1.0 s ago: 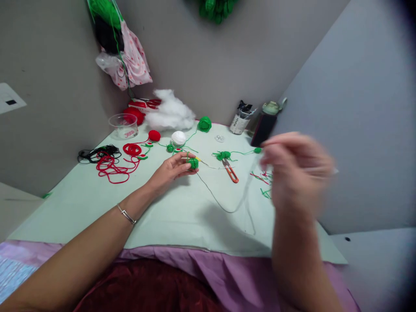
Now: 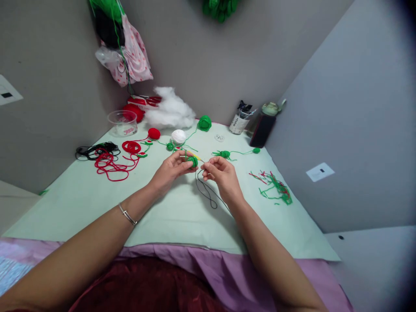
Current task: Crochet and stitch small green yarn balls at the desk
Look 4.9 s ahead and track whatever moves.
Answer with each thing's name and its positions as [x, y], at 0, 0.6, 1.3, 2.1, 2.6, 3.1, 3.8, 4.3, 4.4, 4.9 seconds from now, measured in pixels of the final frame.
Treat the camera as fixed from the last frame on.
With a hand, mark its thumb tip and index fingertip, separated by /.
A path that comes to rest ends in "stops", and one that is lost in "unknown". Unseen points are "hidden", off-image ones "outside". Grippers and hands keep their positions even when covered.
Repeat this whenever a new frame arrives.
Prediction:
needle threaded with black yarn: [208, 192] [203, 194] [205, 197] [202, 184] [208, 181] [200, 183] stops
left hand: [195, 162]/[193, 157] [192, 163]/[190, 153] [192, 163]/[189, 153] [198, 172]/[198, 161] [193, 160]/[196, 155] [192, 161]/[196, 158] stops
right hand: [204, 162]/[209, 165] [198, 168]/[195, 174] [195, 168]/[191, 173] [206, 163]/[202, 167] [216, 161]/[209, 159] [204, 169]/[203, 172] [203, 171]/[201, 175] [200, 170]/[202, 176] stops

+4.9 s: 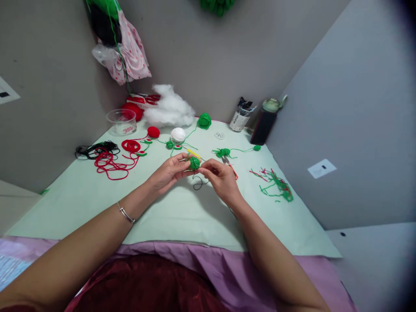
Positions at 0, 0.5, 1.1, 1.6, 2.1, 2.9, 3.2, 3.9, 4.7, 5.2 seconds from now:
needle threaded with black yarn: [200, 181] [200, 182] [198, 182] [210, 189] [231, 201] [209, 194] stops
left hand: [194, 161]/[196, 159] [196, 166]/[197, 161] [198, 169]/[193, 163] [195, 168]/[192, 161] [196, 167]/[196, 163] [195, 168]/[196, 161] [196, 170]/[198, 162] [196, 170]/[197, 161] [199, 173]/[198, 165] [199, 171]/[198, 161]

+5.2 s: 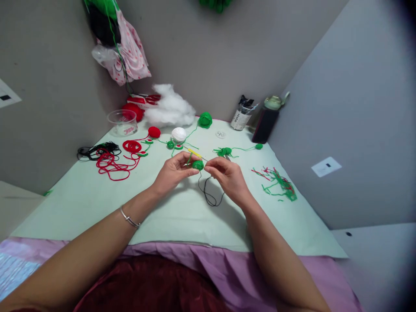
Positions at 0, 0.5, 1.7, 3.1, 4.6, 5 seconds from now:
left hand: [201, 171]/[199, 161] [200, 169]/[199, 160] [201, 170]/[200, 163] [200, 168]/[201, 163] [195, 161]/[194, 155] [199, 168]/[195, 156]

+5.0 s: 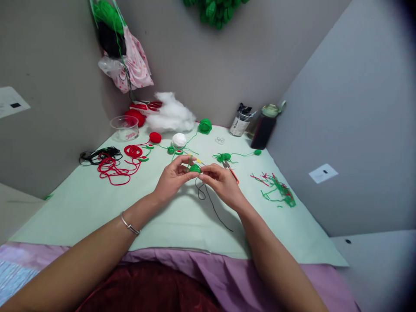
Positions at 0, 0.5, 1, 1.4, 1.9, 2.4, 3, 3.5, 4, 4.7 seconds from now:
small green crocheted ball: [194, 169] [197, 170] [192, 161] [191, 159] [195, 166] [192, 163] stops
left hand: [199, 173]/[195, 162] [200, 178]/[198, 165] [192, 167]/[190, 156] [191, 163]/[189, 155] [196, 174]/[192, 157] [192, 172]/[194, 158] [194, 167]/[189, 158] [194, 166]/[188, 159] stops
right hand: [199, 175]/[198, 175] [205, 170]/[205, 174] [206, 175]/[197, 172] [209, 170]/[206, 172] [199, 175]/[200, 171] [204, 173]/[204, 175] [198, 177]/[199, 173] [198, 177]/[194, 179] [198, 177]/[196, 179] [200, 176]/[198, 181]

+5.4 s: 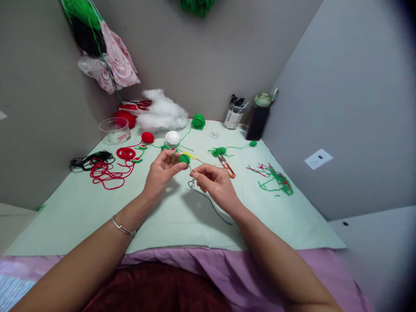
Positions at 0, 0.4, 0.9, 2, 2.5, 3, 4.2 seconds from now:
small green crocheted ball: [184, 159] [185, 162] [186, 162] [189, 168] [195, 174] [192, 167] [191, 167]
needle threaded with black yarn: [196, 189] [196, 189] [196, 189] [203, 194] [219, 190] [241, 185] [201, 188]
left hand: [186, 164]/[178, 158] [186, 164]/[179, 161] [187, 164]/[182, 161] [192, 175]/[191, 165] [195, 180]/[195, 170] [193, 175]/[191, 161] [193, 173]/[186, 164]
right hand: [192, 173]/[192, 178] [193, 171]/[194, 176] [192, 173]/[192, 178] [198, 167]/[197, 170] unknown

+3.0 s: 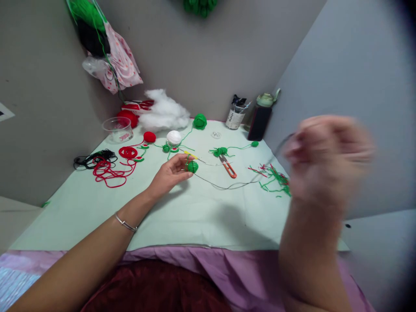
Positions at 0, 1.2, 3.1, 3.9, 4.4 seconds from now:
needle threaded with black yarn: [240, 185] [202, 188] [244, 176] [205, 183] [203, 183]
right hand: [277, 134]/[267, 141] [200, 172]/[199, 177] [285, 131]/[272, 137] [208, 168]/[204, 173] [203, 172]/[201, 174]

